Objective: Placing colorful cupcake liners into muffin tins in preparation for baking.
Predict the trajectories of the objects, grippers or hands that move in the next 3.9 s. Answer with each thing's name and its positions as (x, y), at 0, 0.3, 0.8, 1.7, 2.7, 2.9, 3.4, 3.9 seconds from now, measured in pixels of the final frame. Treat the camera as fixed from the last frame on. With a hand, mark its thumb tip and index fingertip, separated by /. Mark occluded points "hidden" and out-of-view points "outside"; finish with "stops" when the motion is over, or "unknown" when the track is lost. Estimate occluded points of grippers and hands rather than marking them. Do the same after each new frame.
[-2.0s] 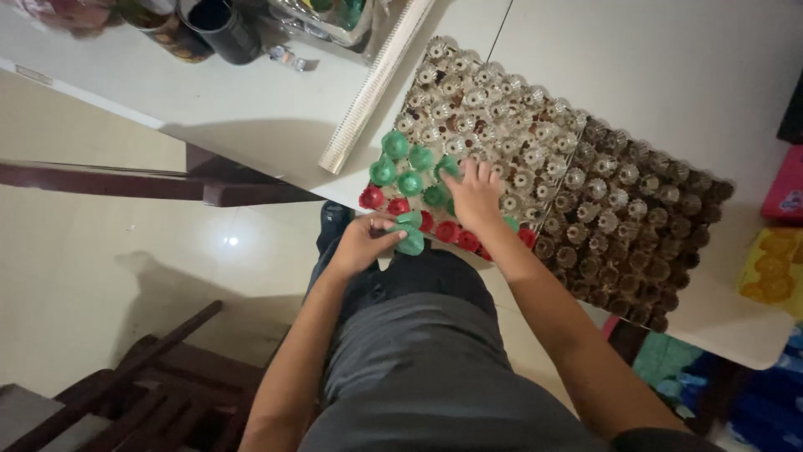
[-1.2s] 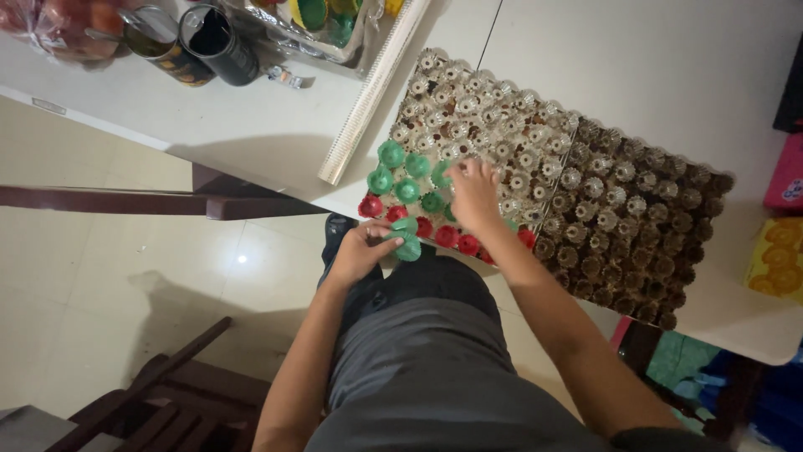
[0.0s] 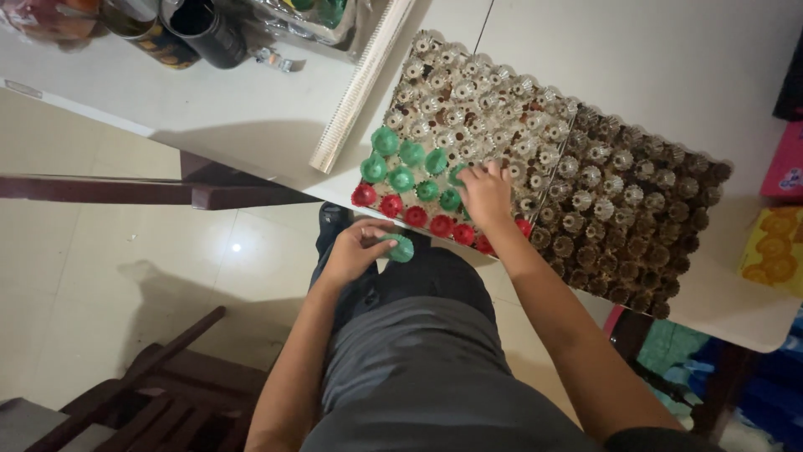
green cupcake liner: (458, 175) (458, 178) (462, 173) (462, 174) (492, 162) (484, 157) (464, 166) (461, 171)
right hand: (457, 189)/(458, 177) (452, 190)/(455, 173) (461, 180)/(467, 162) (477, 187)/(460, 180) (496, 163)/(495, 160) (483, 165)/(482, 165) (467, 178)/(458, 173) (483, 194)/(459, 173)

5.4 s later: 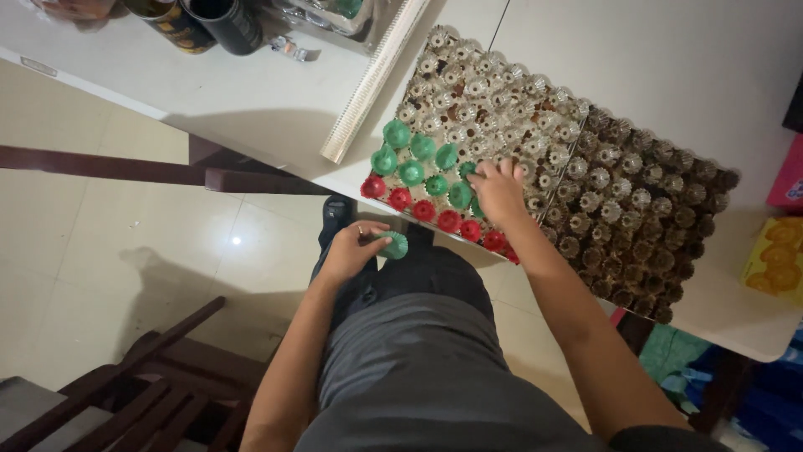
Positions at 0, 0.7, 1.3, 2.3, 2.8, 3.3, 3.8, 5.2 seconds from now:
right hand: (475, 190)/(467, 180) (487, 193)/(468, 168) (492, 188)/(468, 175) (477, 171)/(484, 160) (470, 175)/(483, 162) (473, 171)/(485, 168) (471, 170)/(486, 162) (491, 184)/(467, 174)

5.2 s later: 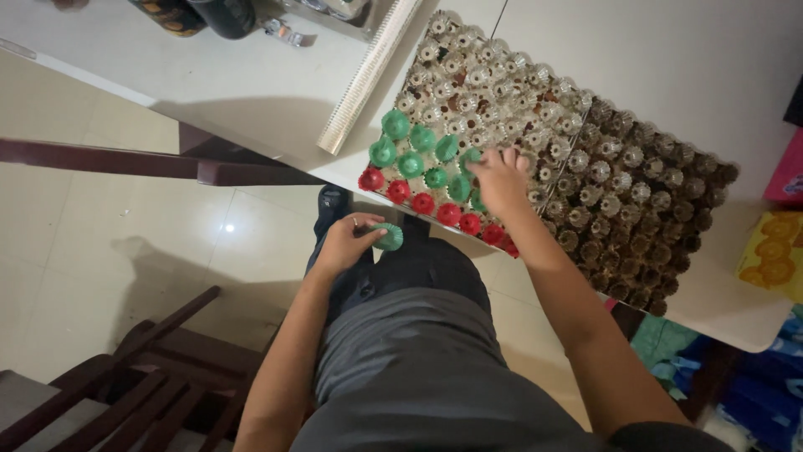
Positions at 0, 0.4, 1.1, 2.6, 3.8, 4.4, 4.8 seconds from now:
green cupcake liner: (470, 159) (471, 161) (471, 162) (456, 153) (449, 155) (462, 157) hidden
green cupcake liner: (388, 236) (389, 236) (389, 236) (386, 238) (384, 238) (430, 203) (436, 200)
left hand: (383, 233)/(380, 224) (384, 232)/(379, 228) (385, 232)/(381, 225) (381, 235)/(378, 226) (379, 234)/(376, 224) (430, 206)/(428, 199) (432, 199)/(434, 189)
right hand: (488, 177)/(465, 166) (479, 178)/(470, 172) (484, 178)/(465, 169) (447, 149)/(456, 150) (448, 161)/(465, 159) (452, 157)/(464, 153) (455, 160)/(462, 136)

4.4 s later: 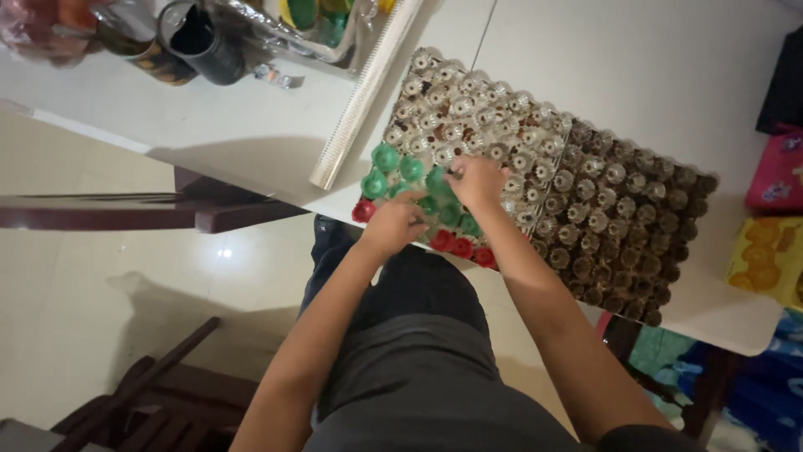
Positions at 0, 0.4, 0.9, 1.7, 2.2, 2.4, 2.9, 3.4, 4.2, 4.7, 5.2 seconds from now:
green cupcake liner: (453, 180) hidden hidden hidden hidden (470, 191) stops
green cupcake liner: (424, 227) (430, 222) (428, 221) (432, 200) (442, 207) (453, 212) (484, 195) (485, 199) (497, 221) (501, 222) (497, 197)
left hand: (425, 230)/(422, 224) (426, 221)/(427, 211) (425, 218)/(429, 207) (433, 204)/(427, 196) (438, 203)/(431, 197) (452, 229)/(441, 204) (408, 255)/(418, 233) (412, 257)/(420, 233) (489, 224)/(485, 214) (494, 227)/(486, 211) (455, 200)/(457, 188)
right hand: (443, 179)/(454, 175) (447, 182)/(452, 159) (451, 186)/(439, 184) (454, 188)/(439, 187) (454, 203)/(451, 193) (466, 215)/(467, 209) (489, 195)/(501, 192) (484, 196)/(499, 195) (506, 223)/(505, 218) (513, 227)/(516, 224) (510, 199)/(509, 198)

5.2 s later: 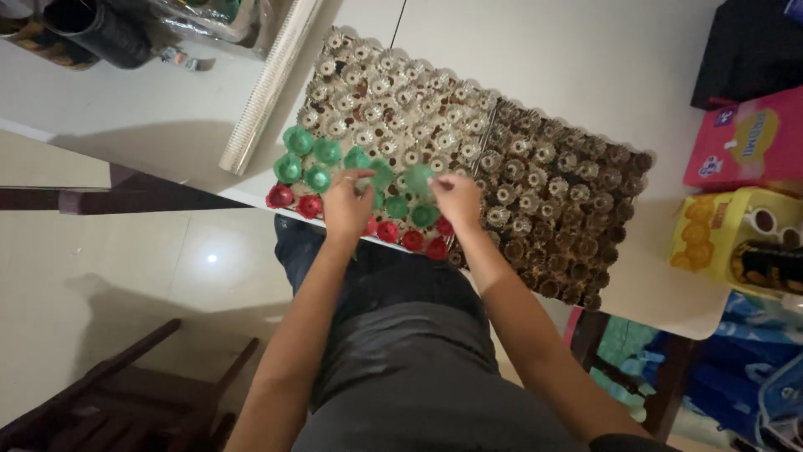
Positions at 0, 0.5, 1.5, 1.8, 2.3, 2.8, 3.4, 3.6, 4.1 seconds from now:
green cupcake liner: (419, 181) (404, 184) (403, 186) (408, 181) (407, 186) stops
left hand: (369, 186)/(370, 174) (371, 190)/(373, 177) (378, 198)/(382, 183) (384, 200)/(405, 181) (389, 202)/(404, 188) (387, 205)/(400, 190) (388, 205)/(400, 195) (390, 208)/(399, 200) (391, 203)/(405, 189)
right hand: (431, 182)/(431, 182) (415, 181)/(420, 185) (413, 183)/(417, 179) (417, 175)/(420, 176) (412, 178)/(420, 177) (408, 187)/(420, 179) (415, 191)/(418, 180) (418, 189)/(418, 180) (419, 181)/(433, 176)

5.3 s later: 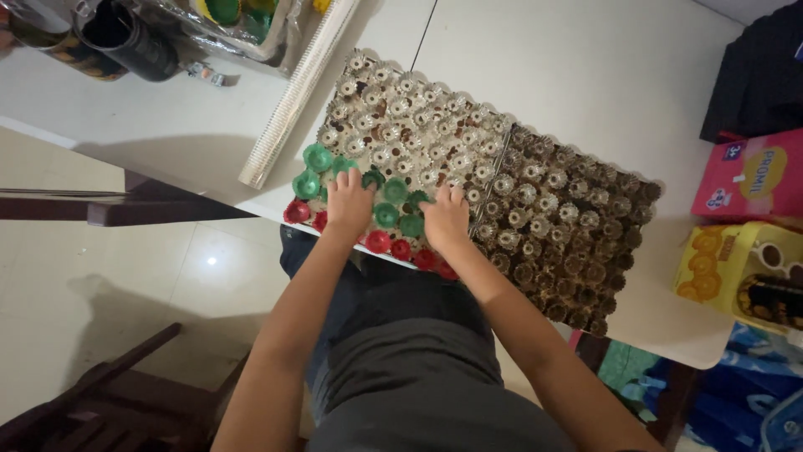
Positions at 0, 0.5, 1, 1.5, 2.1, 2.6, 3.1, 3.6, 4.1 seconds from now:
green cupcake liner: (418, 201) (419, 202) (421, 202) (422, 203) (426, 199) (443, 183) stops
left hand: (368, 195)/(371, 186) (363, 198)/(369, 188) (363, 200)/(373, 188) (365, 194)/(367, 189) (313, 206)/(321, 181) (212, 219)/(205, 189) outside (28, 137)/(18, 139) (36, 133)/(23, 126)

